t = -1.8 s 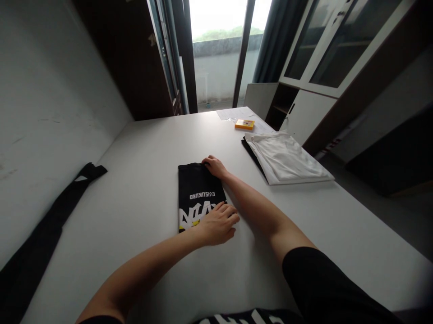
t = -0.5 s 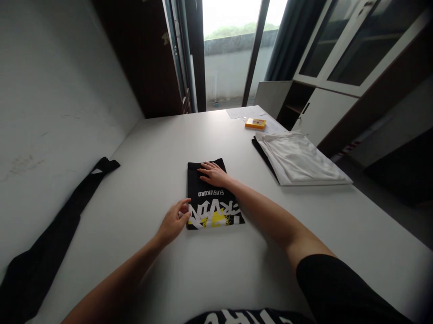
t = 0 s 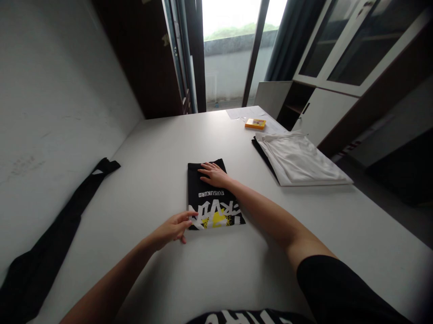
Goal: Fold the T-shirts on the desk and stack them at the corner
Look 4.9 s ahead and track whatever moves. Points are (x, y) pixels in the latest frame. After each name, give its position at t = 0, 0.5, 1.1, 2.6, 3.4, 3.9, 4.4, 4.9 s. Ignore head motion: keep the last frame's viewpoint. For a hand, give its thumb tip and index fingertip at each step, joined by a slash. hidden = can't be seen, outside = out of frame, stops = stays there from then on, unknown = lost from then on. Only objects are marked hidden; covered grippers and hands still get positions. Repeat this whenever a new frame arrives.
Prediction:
black T-shirt with white and yellow print: (211, 193) (211, 193) (211, 193) (210, 194) (235, 167) (337, 142) (300, 153) (305, 154)
left hand: (194, 221)/(198, 214) (188, 219)/(192, 217) (235, 244)/(244, 224) (195, 164)/(189, 158) (185, 169)/(191, 169) (195, 173)/(198, 174) (199, 175)/(201, 176) (200, 176)/(201, 177)
right hand: (201, 179)/(197, 171) (202, 176)/(199, 168) (218, 164)/(220, 159) (211, 169)/(206, 168) (239, 144)/(236, 149) (332, 103)/(325, 115) (295, 135)/(295, 138) (277, 142)/(276, 141)

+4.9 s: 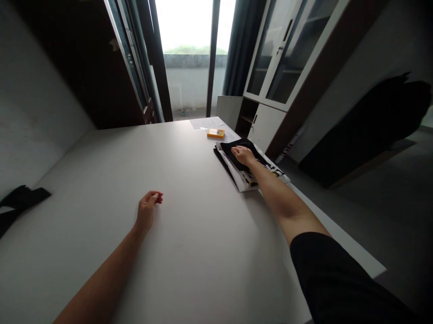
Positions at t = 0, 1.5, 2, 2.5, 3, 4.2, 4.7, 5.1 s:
black Nike T-shirt: (17, 203) (17, 203) outside (31, 260) (162, 240) (150, 247) (144, 243) (137, 235)
left hand: (158, 195)/(161, 195) (156, 197)/(159, 198) outside (100, 232)/(99, 226) (149, 218)/(155, 208) (163, 200)/(158, 200) (114, 201)/(111, 204) (106, 203)/(108, 199)

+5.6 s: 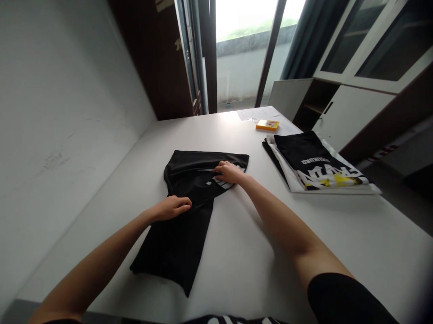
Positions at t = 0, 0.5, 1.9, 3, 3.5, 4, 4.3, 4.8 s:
black Nike T-shirt: (187, 212) (184, 206) (201, 200) (207, 220) (209, 219) (211, 216) (209, 213) (207, 213)
left hand: (189, 208)/(191, 209) (182, 216)/(176, 222) (185, 187)/(180, 180) (181, 202)/(176, 192) (204, 186)/(202, 177) (173, 174)/(171, 166) (174, 171)/(169, 165) (163, 167)/(160, 165)
right hand: (216, 178)/(213, 174) (205, 183)/(202, 180) (213, 200)/(213, 198) (256, 154)/(251, 158) (225, 167)/(224, 164) (234, 161)/(238, 154) (235, 156)/(237, 152) (229, 157)/(229, 152)

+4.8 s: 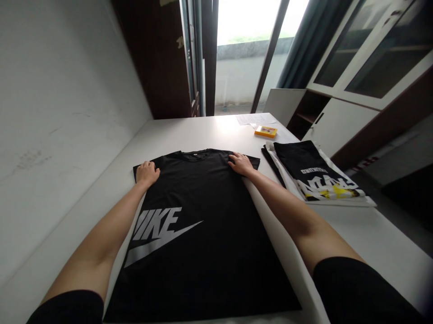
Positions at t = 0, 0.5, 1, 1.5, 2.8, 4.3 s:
left hand: (159, 169)/(155, 167) (166, 163)/(163, 164) (183, 160)/(181, 154) (184, 172)/(181, 167) (208, 195)/(209, 183) (214, 220)/(222, 204)
right hand: (229, 163)/(229, 157) (232, 162)/(233, 157) (227, 165)/(227, 158) (243, 170)/(240, 167) (245, 171)/(240, 171) (248, 170)/(245, 169)

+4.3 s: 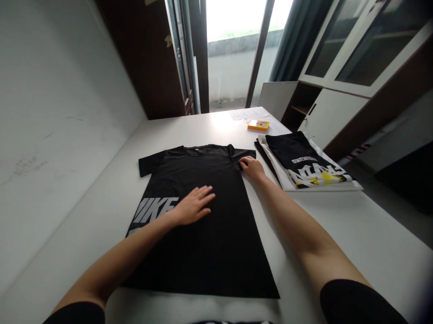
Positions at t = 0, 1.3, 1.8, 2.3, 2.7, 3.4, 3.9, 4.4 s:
black Nike T-shirt: (200, 209) (197, 206) (198, 206) (198, 206) (199, 205) (195, 201) stops
left hand: (209, 211)/(216, 196) (181, 180)/(179, 170) (239, 237)/(246, 213) (216, 212)/(217, 191) (183, 184)/(178, 174) (190, 182)/(185, 172) (192, 183)/(187, 172) (189, 182)/(184, 172)
right hand: (242, 162)/(239, 162) (238, 164)/(235, 161) (239, 165)/(237, 160) (239, 162)/(236, 158) (216, 174)/(214, 169) (205, 187)/(203, 176) unknown

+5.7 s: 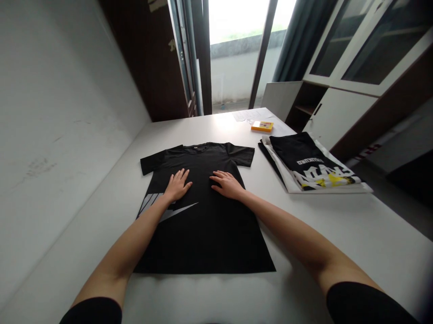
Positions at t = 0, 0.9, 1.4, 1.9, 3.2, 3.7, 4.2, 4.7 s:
black Nike T-shirt: (200, 202) (200, 202) (199, 204) (198, 203) (183, 207) (181, 207) (186, 208) (186, 208)
left hand: (190, 182)/(188, 171) (247, 294)/(255, 258) (267, 259)/(271, 251) (254, 254)/(262, 246) (202, 261)/(206, 260) (205, 273)/(205, 266) (214, 264)/(218, 248) (234, 290)/(247, 264)
right hand: (212, 187)/(209, 178) (245, 156)/(250, 149) (244, 152)/(242, 147) (236, 144)/(231, 141) (184, 157)/(185, 152) (180, 154)/(179, 147) (200, 160)/(203, 155) (207, 157)/(212, 151)

